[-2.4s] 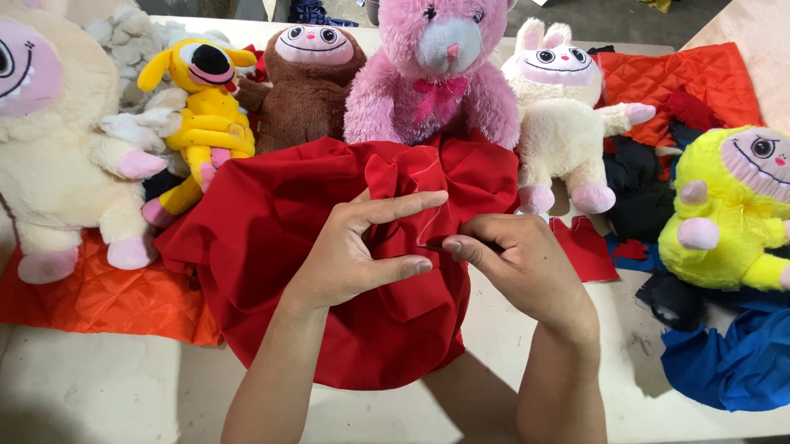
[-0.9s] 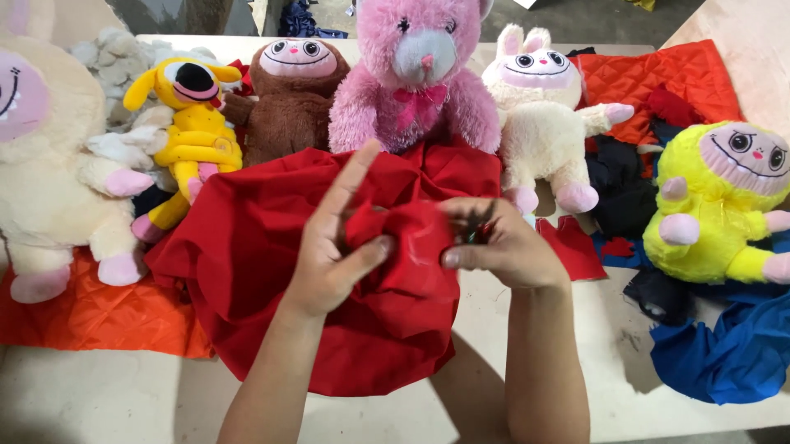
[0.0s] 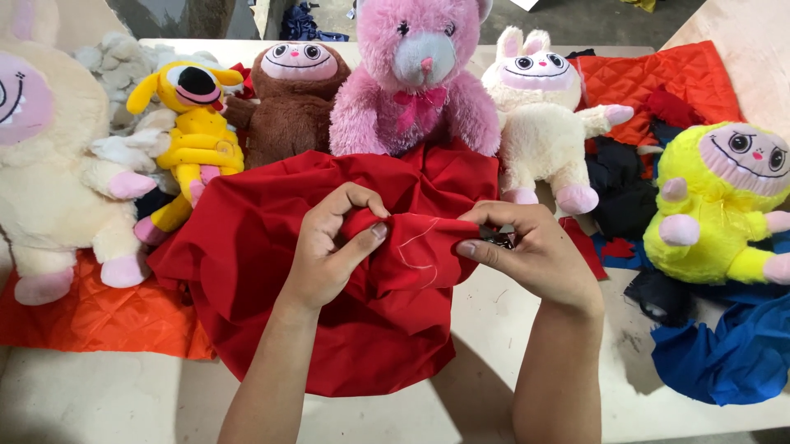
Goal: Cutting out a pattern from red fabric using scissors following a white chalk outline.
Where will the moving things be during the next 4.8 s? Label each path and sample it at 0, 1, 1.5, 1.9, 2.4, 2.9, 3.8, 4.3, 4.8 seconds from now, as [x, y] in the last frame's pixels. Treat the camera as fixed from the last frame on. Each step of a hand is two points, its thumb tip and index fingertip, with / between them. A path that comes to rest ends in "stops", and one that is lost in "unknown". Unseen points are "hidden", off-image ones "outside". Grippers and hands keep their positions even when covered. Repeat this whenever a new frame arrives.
small black thread snips: [499, 238] [516, 229] [526, 246] [528, 253] [556, 228] [550, 220] [524, 204] [540, 199] [496, 196]
left hand: [383, 222]/[383, 214] [400, 217]/[389, 183] [385, 210]/[380, 179] [399, 229]/[397, 195] [393, 223]/[384, 188] [451, 315]/[478, 280] [426, 228]/[399, 231] [434, 237]/[385, 194] [431, 244]/[429, 197]
right hand: [450, 246]/[446, 232] [456, 237]/[455, 230] [477, 247]/[474, 235] [480, 253]/[474, 240] [494, 227]/[495, 213] [491, 223]/[505, 223] [485, 176]/[488, 193] [504, 166]/[505, 191] [467, 178]/[468, 236]

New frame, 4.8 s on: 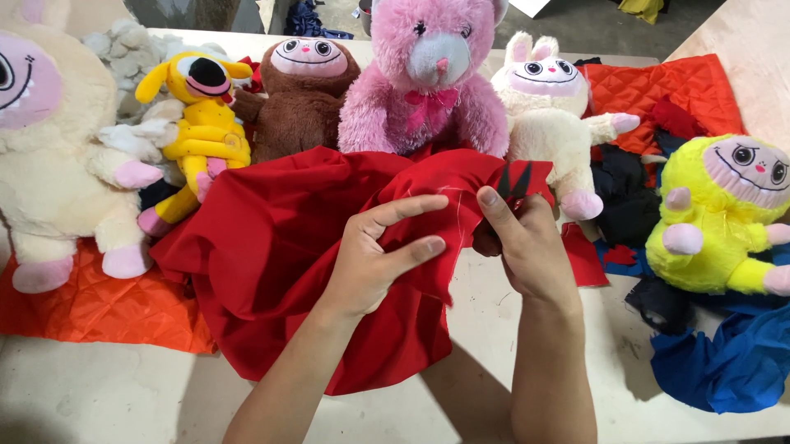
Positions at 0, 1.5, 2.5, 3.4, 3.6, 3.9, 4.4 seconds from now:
small black thread snips: [510, 200] [457, 234] [460, 232] [459, 226] [455, 221] [450, 218] [451, 214]
left hand: [444, 245]/[443, 198] [438, 238]/[402, 173] [443, 242]/[404, 173] [448, 245]/[411, 178] [446, 245]/[407, 178] [444, 241]/[400, 177] [446, 239]/[407, 182]
right hand: [482, 181]/[479, 239] [466, 222]/[481, 265] [468, 219]/[482, 265] [466, 213]/[484, 260] [460, 212]/[477, 260] [456, 210]/[475, 257] [459, 205]/[460, 247]

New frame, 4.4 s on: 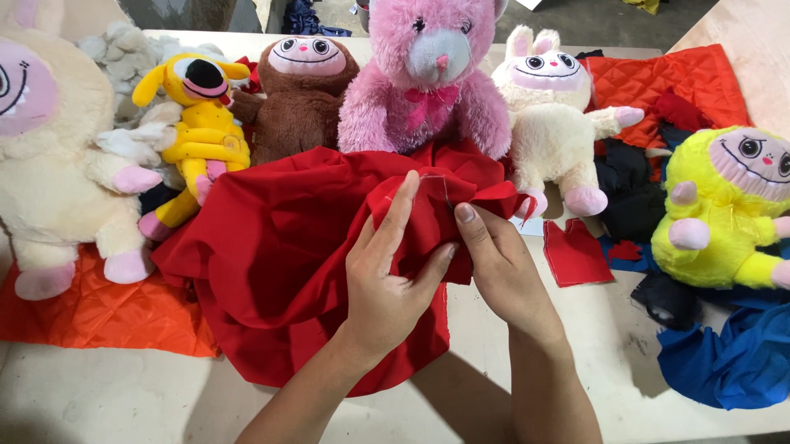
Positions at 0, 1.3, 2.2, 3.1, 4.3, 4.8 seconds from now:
small black thread snips: [454, 213] [457, 208] [459, 206] [464, 201] [457, 249] [455, 248]
left hand: [449, 239]/[409, 182] [453, 247]/[416, 182] [451, 246]/[410, 181] [459, 251]/[422, 185] [416, 238]/[426, 203] [420, 236]/[425, 199]
right hand: [462, 204]/[464, 246] [467, 199]/[436, 234] [466, 199]/[461, 250] [475, 196]/[472, 248] [472, 238]/[479, 291] [461, 238]/[476, 292]

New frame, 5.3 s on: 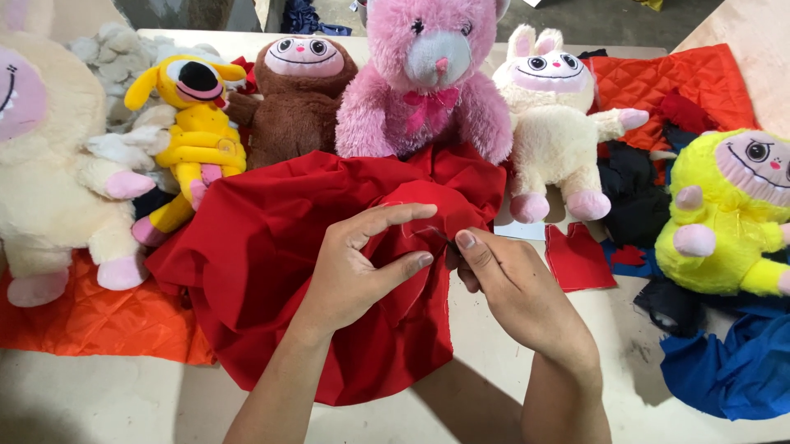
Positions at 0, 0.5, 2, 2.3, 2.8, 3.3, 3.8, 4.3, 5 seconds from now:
small black thread snips: [453, 247] [450, 242] [446, 236] [447, 236] [484, 226] [490, 211] [484, 214] [480, 215] [471, 231]
left hand: [431, 257]/[433, 211] [435, 259]/[435, 212] [437, 264]/[436, 212] [436, 264]/[435, 210] [439, 264]/[446, 216] [326, 177]/[360, 169] [341, 189]/[385, 182] [347, 201]/[369, 195] [400, 212]/[398, 197]
right hand: [464, 232]/[473, 281] [458, 231]/[475, 280] [456, 225]/[466, 278] [459, 225]/[463, 275] [457, 246]/[455, 218] [451, 210]/[453, 214] [450, 205]/[448, 218] [435, 215]/[440, 198] [430, 238]/[427, 206]

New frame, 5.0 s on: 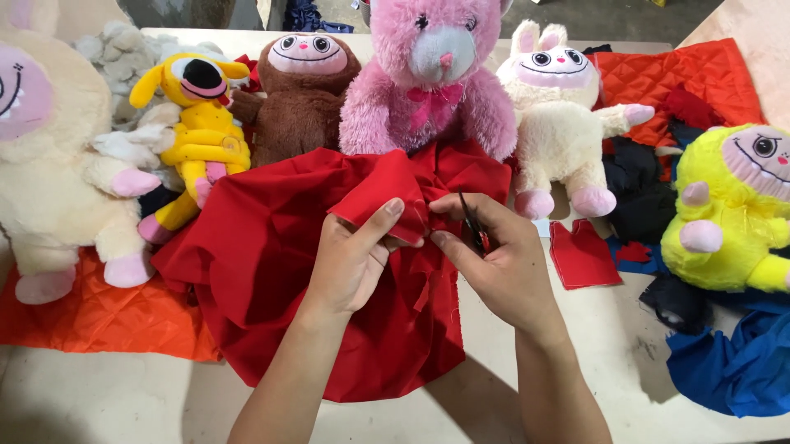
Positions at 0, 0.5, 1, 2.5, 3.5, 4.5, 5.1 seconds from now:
small black thread snips: [474, 226] [450, 259] [442, 241] [440, 230] [441, 239] [521, 274] [517, 264]
left hand: [403, 207]/[401, 192] [398, 217]/[390, 219] [404, 224]/[396, 212] [414, 239]/[404, 199] [413, 236]/[396, 204] [451, 265]/[419, 241] [408, 258]/[411, 238]
right hand: [434, 232]/[430, 201] [443, 266]/[448, 288] [452, 222]/[460, 267] [452, 207]/[438, 260] [454, 209]/[443, 267] [506, 308]/[502, 292] [515, 276]/[475, 259]

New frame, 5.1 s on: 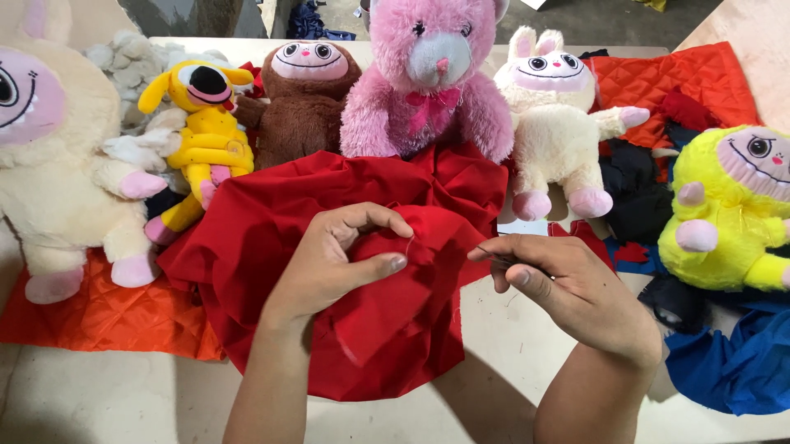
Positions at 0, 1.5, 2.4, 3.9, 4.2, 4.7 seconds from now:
small black thread snips: [512, 261] [443, 276] [441, 262] [446, 232] stops
left hand: [406, 257]/[409, 237] [419, 280]/[415, 235] [421, 270]/[409, 228] [441, 250]/[413, 216] [444, 253]/[417, 219] [445, 255]/[415, 217]
right hand: [509, 272]/[472, 258] [449, 257]/[474, 295] [452, 245]/[468, 288] [462, 218]/[467, 265] stops

